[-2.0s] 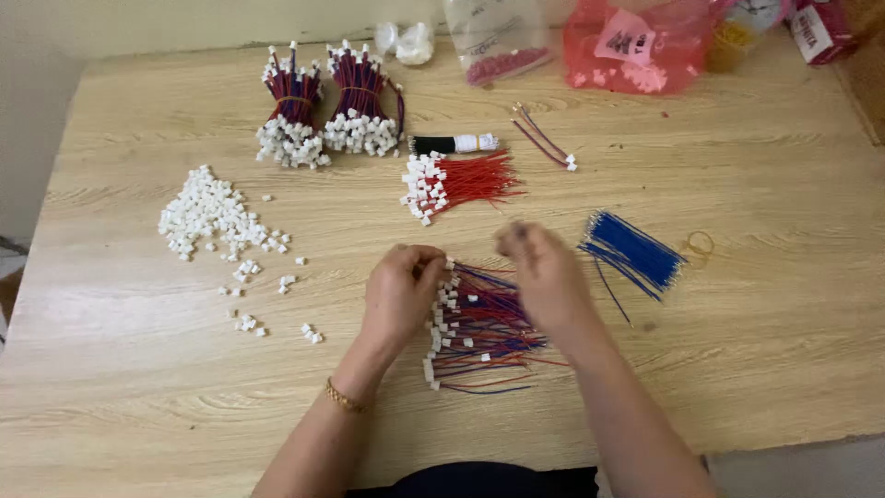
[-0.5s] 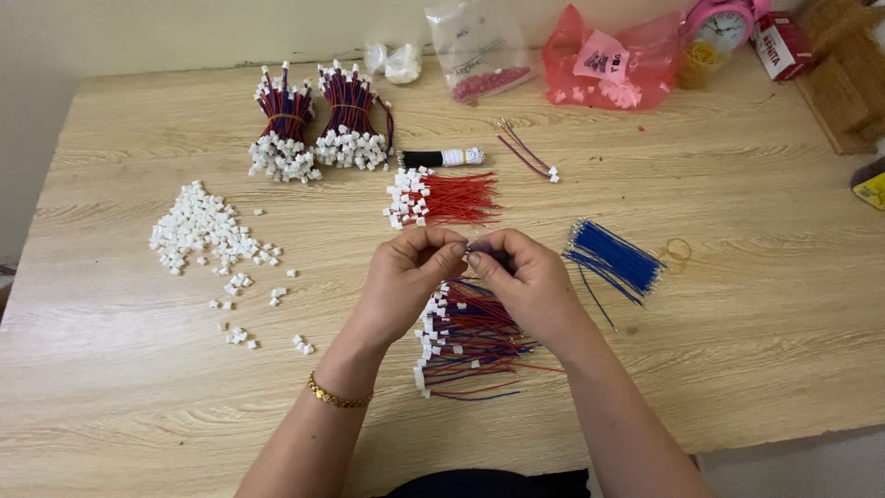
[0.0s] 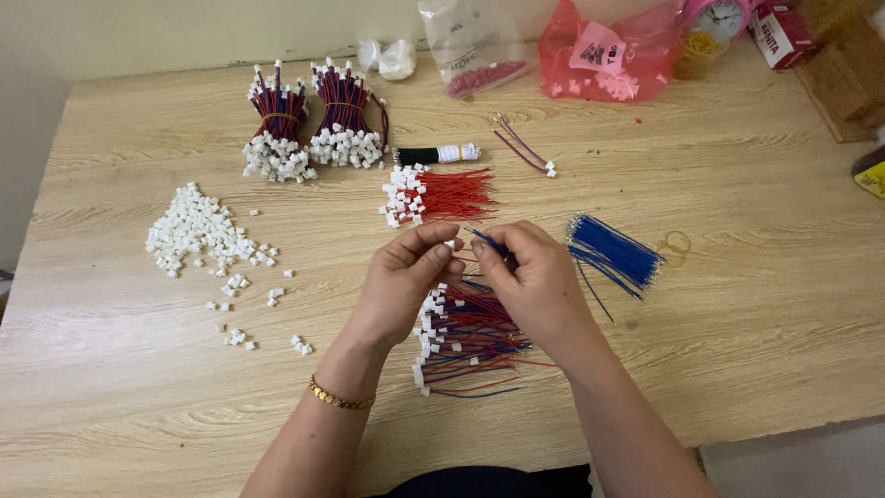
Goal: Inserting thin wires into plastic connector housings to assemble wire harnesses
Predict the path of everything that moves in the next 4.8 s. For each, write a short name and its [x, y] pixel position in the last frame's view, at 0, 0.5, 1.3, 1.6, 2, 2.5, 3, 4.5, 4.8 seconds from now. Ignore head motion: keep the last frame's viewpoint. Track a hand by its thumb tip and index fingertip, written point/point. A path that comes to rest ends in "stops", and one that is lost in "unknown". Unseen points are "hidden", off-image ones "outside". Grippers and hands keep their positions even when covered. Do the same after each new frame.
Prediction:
small bunch of blue wires: [492, 245] [490, 252] [488, 252] [486, 253] [481, 261] [473, 262] [493, 258] stops
red wire with white connector: [456, 249] [461, 253] [464, 257] [462, 261] [434, 244] [468, 249] [461, 255] stops
left hand: [446, 248]/[455, 231] [446, 250]/[454, 242] [448, 254]/[457, 244] [452, 256]/[460, 249] [410, 242]/[414, 223] [450, 253]/[453, 246] [448, 255]/[457, 242] [449, 266]/[447, 237] [448, 262]/[446, 237]
right hand: [477, 244]/[479, 244] [474, 254]/[475, 259] [474, 257]/[476, 263] [469, 255]/[474, 262] [478, 268]/[490, 286] [470, 268]/[469, 275] [472, 258]/[474, 260] stops

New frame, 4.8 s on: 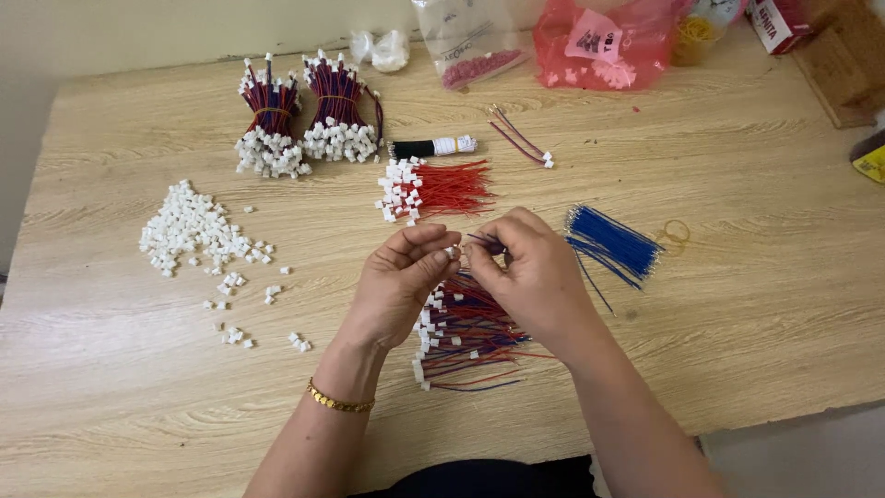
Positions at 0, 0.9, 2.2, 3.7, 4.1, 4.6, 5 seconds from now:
small bunch of blue wires: [491, 245] [489, 256] [505, 216] [490, 235] [479, 240] [480, 245] [485, 245]
red wire with white connector: hidden hidden hidden [414, 217] [403, 218] [443, 244] [447, 244]
left hand: [444, 254]/[442, 229] [447, 258]/[442, 237] [414, 240]/[412, 231] [402, 224]/[405, 218] [387, 217]/[387, 206] [424, 237]/[434, 233] [429, 238]/[439, 233]
right hand: [468, 247]/[476, 249] [471, 261]/[477, 261] [502, 215]/[500, 220] [471, 236]/[465, 231] [459, 238]/[456, 237] [458, 242]/[462, 242] [462, 241]/[469, 245]

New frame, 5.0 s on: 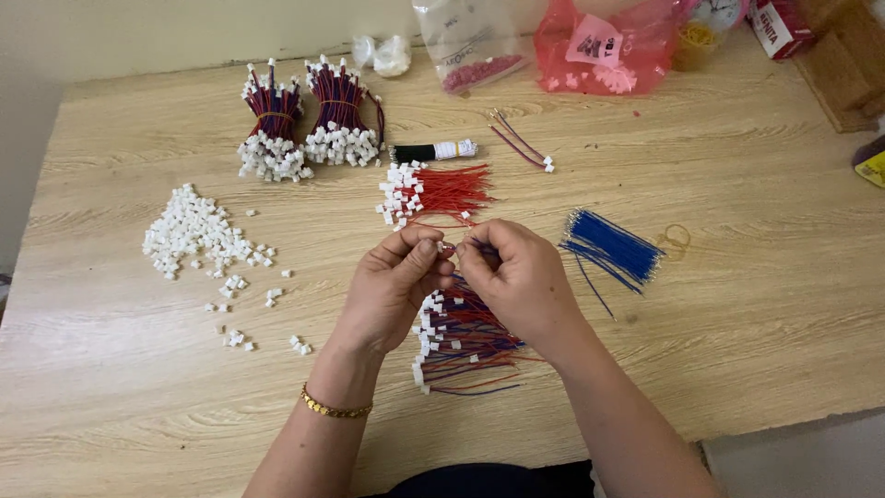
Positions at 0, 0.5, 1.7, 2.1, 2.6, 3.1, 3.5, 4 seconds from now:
small bunch of blue wires: [485, 250] [477, 255] [540, 223] [529, 236] [523, 237] [492, 245] [488, 245] [488, 255]
red wire with white connector: [448, 249] [446, 252] [481, 268] [481, 268] [481, 268] hidden hidden hidden
red wire with white connector: [444, 225] [444, 225] [494, 237] [491, 234] [482, 220] [458, 239] [456, 246] [457, 252]
left hand: [429, 243]/[440, 238] [431, 245]/[438, 240] [469, 215]/[475, 206] [468, 213]/[471, 218] [472, 212]/[478, 203] [443, 244]/[451, 227] [444, 250]/[448, 235] [443, 253]/[449, 242]
right hand: [462, 246]/[469, 251] [458, 249]/[464, 260] [541, 219]/[535, 225] [521, 236]/[520, 238] [512, 237]/[510, 238] [476, 240]/[476, 240] [473, 239]/[473, 241] [470, 253]/[472, 255]

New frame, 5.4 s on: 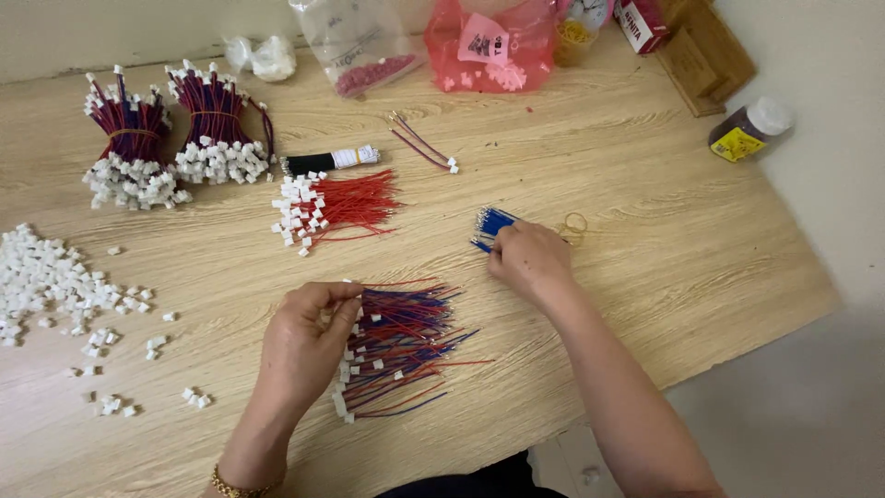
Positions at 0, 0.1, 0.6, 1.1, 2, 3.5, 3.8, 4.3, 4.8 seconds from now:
small bunch of blue wires: hidden hidden [525, 231] [488, 237] [400, 250] [380, 267] [382, 267] [387, 266] [394, 264]
red wire with white connector: [346, 238] [346, 238] [346, 238] [346, 238] [342, 237] [347, 273] stops
left hand: [354, 306]/[360, 294] [347, 302]/[354, 287] [353, 299]/[358, 278] [392, 281]/[387, 234] [314, 250]/[306, 244] [334, 277]/[341, 261] [335, 279]/[342, 262] stops
right hand: [490, 259]/[501, 257] [492, 257]/[504, 255] [521, 229]/[524, 222] [394, 307]/[396, 305] [385, 255]/[380, 255] [357, 275]/[365, 269] [365, 272]/[367, 264] [368, 278]/[375, 273] [370, 270]/[376, 267]

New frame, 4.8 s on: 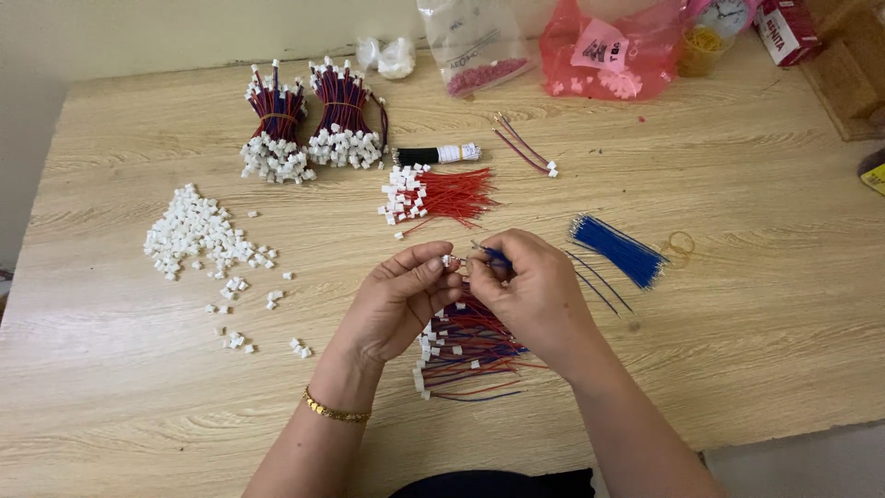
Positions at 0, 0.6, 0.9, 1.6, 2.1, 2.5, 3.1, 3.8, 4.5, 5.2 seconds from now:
small bunch of blue wires: [496, 257] [487, 259] [479, 262] [528, 222] [491, 252] [483, 257] [494, 249] [494, 252] [529, 219] [507, 246]
red wire with white connector: [452, 264] [456, 264] [457, 263] [470, 277] hidden hidden hidden hidden hidden hidden
red wire with white connector: [419, 225] [419, 225] [419, 225] [412, 230] [435, 232] [457, 253] [454, 257] [458, 261] [470, 266] hidden
left hand: [437, 264]/[449, 250] [442, 264]/[453, 251] [449, 265]/[457, 253] [406, 255]/[398, 241] [417, 246]/[418, 237] [448, 258]/[452, 248] [441, 251]/[452, 246] [444, 254]/[457, 250] [433, 242]/[428, 232] [421, 218]/[420, 216]
right hand: [474, 260]/[479, 258] [471, 266]/[476, 263] [463, 269]/[468, 263] [516, 223]/[504, 228] [476, 246]/[470, 257] [471, 259]/[466, 263] [470, 255]/[475, 253] [470, 260]/[476, 257] [512, 225]/[496, 229] [484, 246]/[481, 244]

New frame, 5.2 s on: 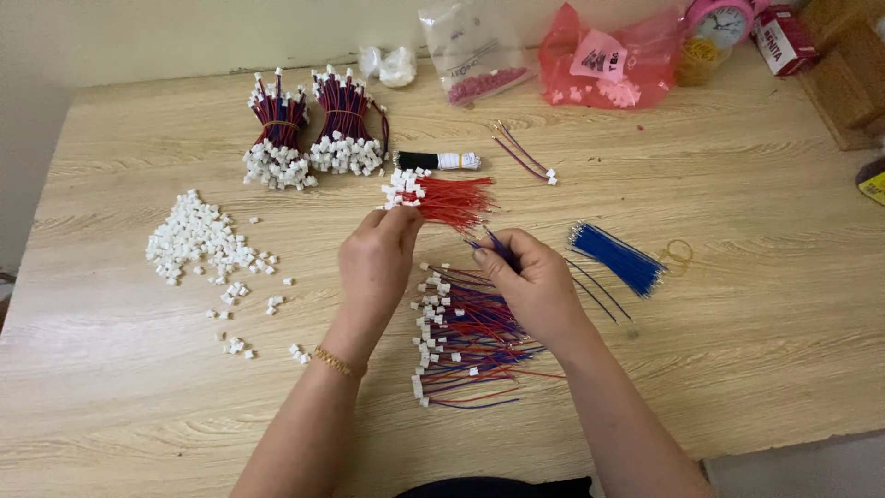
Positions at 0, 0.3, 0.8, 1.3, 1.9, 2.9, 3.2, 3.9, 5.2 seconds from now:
small bunch of blue wires: [503, 252] [495, 255] [490, 255] [486, 253] [485, 252] [529, 229] [519, 224] [482, 243] [499, 254]
red wire with white connector: [431, 220] [446, 246] [452, 259] [451, 258] [453, 260] [459, 267] [456, 265] hidden hidden
red wire with white connector: hidden hidden hidden hidden hidden hidden hidden [441, 228] [455, 256]
left hand: [419, 223]/[418, 222] [436, 251]/[435, 236] [444, 260]/[445, 245] [439, 262]/[444, 245] [440, 262]/[447, 244] [430, 261]/[436, 253] [427, 216]/[415, 203] [445, 232]/[440, 219] [442, 251]/[454, 240]
right hand: [480, 252]/[478, 250] [472, 259]/[471, 255] [469, 260]/[472, 255] [466, 260]/[472, 252] [465, 259]/[475, 255] [516, 228]/[500, 241] [512, 228]/[500, 241] [475, 248]/[471, 242] [473, 257]/[479, 258]

